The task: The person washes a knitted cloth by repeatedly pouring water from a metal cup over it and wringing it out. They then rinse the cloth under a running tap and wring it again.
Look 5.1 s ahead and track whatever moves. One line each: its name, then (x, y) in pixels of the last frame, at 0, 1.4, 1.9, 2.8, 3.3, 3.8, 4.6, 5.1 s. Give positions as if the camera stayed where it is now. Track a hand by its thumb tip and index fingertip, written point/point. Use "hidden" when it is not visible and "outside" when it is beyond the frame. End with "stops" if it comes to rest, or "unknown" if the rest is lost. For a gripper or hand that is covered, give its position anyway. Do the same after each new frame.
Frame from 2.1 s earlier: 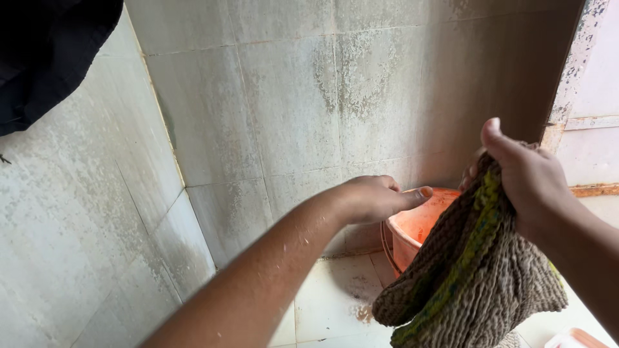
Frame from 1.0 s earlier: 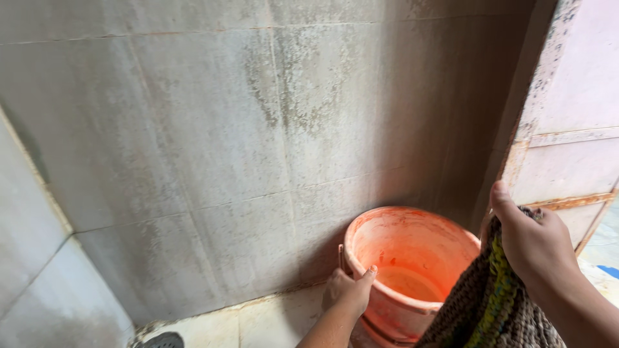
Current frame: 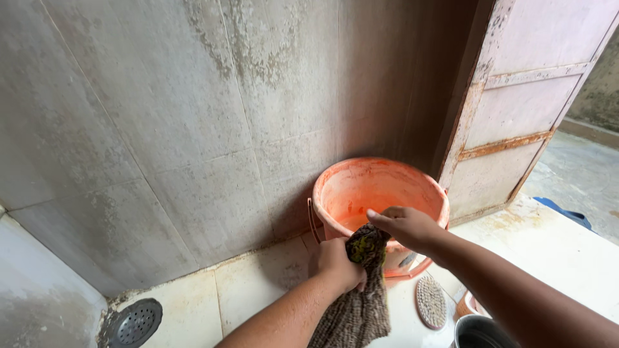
brown and green knitted cloth: (356, 304) (325, 314) stops
orange plastic bucket: (379, 208) (376, 222) (433, 260) (442, 235) (455, 244) (444, 239) (365, 230) (374, 230)
metal cup: (481, 334) (508, 233) (391, 239) (420, 247) (441, 250) (409, 246) (441, 189) (481, 230)
left hand: (363, 287)/(358, 261) (354, 233)/(330, 225) (359, 236)/(359, 223) (383, 231)/(382, 217) (417, 233)/(416, 210) (399, 233)/(393, 218) (330, 221)/(313, 228) (347, 193)/(338, 205)
right hand: (371, 216)/(378, 225) (517, 213)/(517, 211) (400, 223)/(386, 216) (424, 278)/(414, 267) (416, 289)/(425, 290) (404, 264)/(405, 262) (484, 181)/(491, 176) (509, 221)/(512, 213)

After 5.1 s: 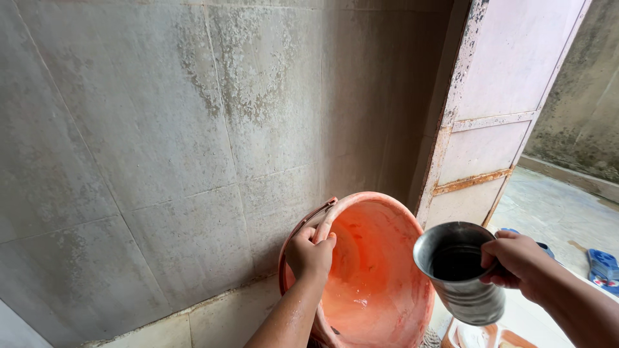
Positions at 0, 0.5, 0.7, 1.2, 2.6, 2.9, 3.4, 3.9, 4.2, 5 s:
orange plastic bucket: (360, 271) (335, 208) (318, 195) (280, 198) (304, 200) (329, 241) (359, 236) (400, 261) (426, 257) (363, 236)
metal cup: (461, 271) (428, 309) (387, 312) (308, 327) (373, 306) (445, 293) (486, 300) (456, 290) (469, 296) (497, 292)
left hand: (333, 234)/(324, 245) (285, 181)/(282, 193) (266, 172)/(260, 190) (225, 169)/(208, 189) (235, 180)/(229, 187) (263, 213)/(260, 220) (290, 205)/(295, 202) (299, 196)/(310, 186) (322, 200)/(342, 184) (296, 244)/(285, 242)
right hand: (485, 260)/(487, 252) (454, 299)/(455, 299) (410, 298)/(408, 292) (330, 304)/(332, 306) (393, 283)/(392, 282) (462, 276)/(461, 274) (504, 280)/(501, 278) (473, 268)/(469, 266) (488, 272)/(486, 272) (525, 274)/(521, 276)

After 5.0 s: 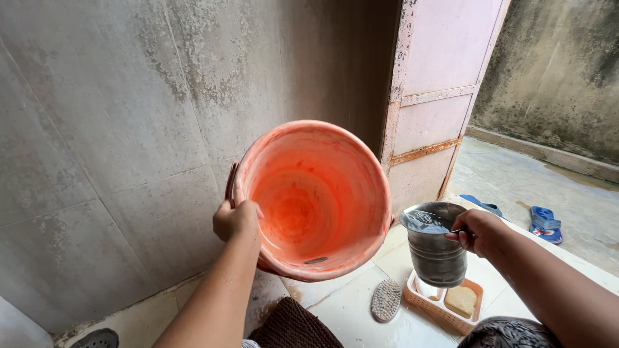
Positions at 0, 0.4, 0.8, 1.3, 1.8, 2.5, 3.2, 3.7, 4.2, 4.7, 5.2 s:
orange plastic bucket: (311, 201) (296, 240) (265, 242) (235, 249) (210, 184) stops
metal cup: (435, 244) (436, 240) (446, 242) (385, 225) (287, 150) (255, 18) outside outside outside outside outside
left hand: (255, 215)/(246, 214) (259, 246)/(253, 250) (232, 250)/(219, 262) (185, 248)/(154, 271) (138, 7)/outside unknown
right hand: (456, 225)/(453, 227) (458, 226)/(455, 228) (466, 226)/(464, 228) (405, 209)/(403, 209) (314, 146)/(313, 146) outside outside outside outside outside outside

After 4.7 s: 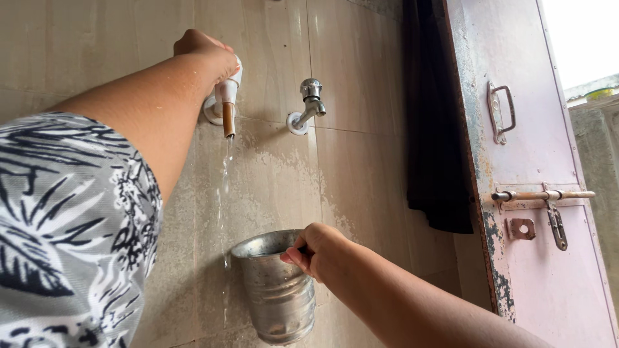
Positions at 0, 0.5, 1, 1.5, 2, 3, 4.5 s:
metal cup: (277, 286) (280, 304) (277, 310) (286, 331) outside outside outside
white tap handle: (230, 68) (219, 69) (220, 64) (230, 84) hidden hidden hidden
left hand: (231, 70)/(221, 60) (218, 59)/(213, 51) (215, 69)/(218, 50) (215, 205)/(206, 193) outside outside outside
right hand: (298, 246)/(293, 252) (302, 264)/(297, 271) (299, 275)/(293, 277) (312, 302)/(307, 303) outside outside outside

